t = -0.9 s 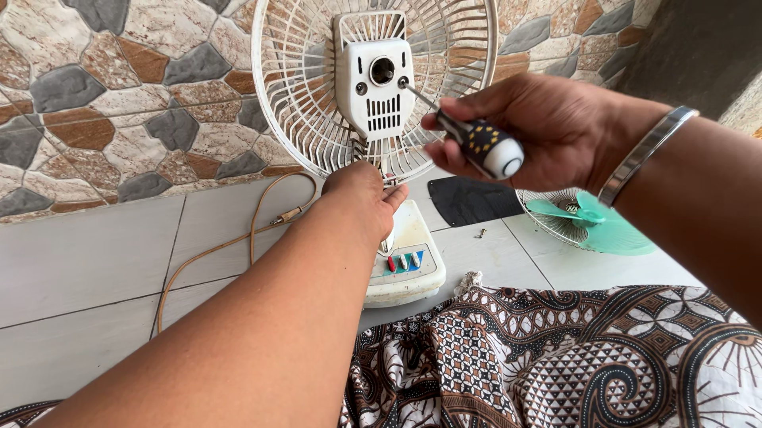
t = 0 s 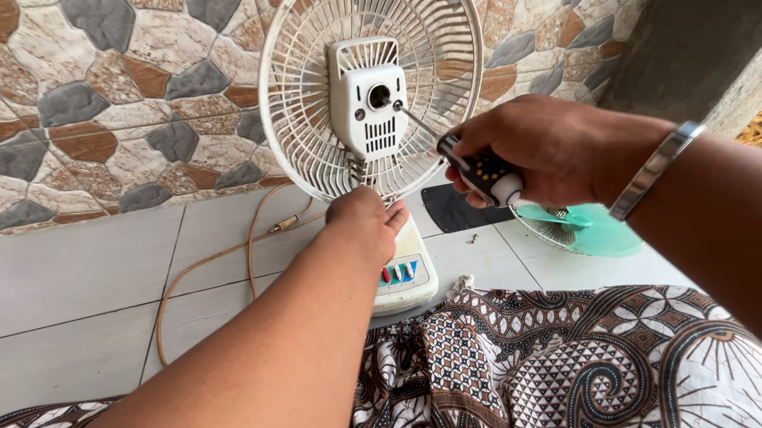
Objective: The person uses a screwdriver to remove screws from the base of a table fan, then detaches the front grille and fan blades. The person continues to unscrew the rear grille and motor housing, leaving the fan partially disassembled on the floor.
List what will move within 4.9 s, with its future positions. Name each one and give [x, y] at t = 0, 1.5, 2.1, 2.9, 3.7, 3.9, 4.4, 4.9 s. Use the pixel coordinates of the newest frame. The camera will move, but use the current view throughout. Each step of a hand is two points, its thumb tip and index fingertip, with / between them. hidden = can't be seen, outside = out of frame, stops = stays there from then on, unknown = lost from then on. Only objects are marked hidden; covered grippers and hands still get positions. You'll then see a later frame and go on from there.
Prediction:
black-handled screwdriver with yellow stars: [469, 162] [493, 145] [495, 153] [506, 156] [512, 154] [512, 159] [512, 160] [515, 165]
left hand: [372, 200]/[370, 198] [465, 119]/[475, 138] [462, 117]/[471, 133] [472, 127]/[482, 127] [500, 119]/[497, 140] [493, 131]/[495, 129] [489, 134]/[495, 129] [489, 133]/[493, 142]
right hand: [449, 140]/[444, 160] [479, 177]/[470, 118] [513, 180]/[521, 140] [536, 133]/[513, 171] [532, 194]/[538, 152] [567, 133]/[524, 170] [564, 141]/[538, 176] [559, 147]/[534, 178]

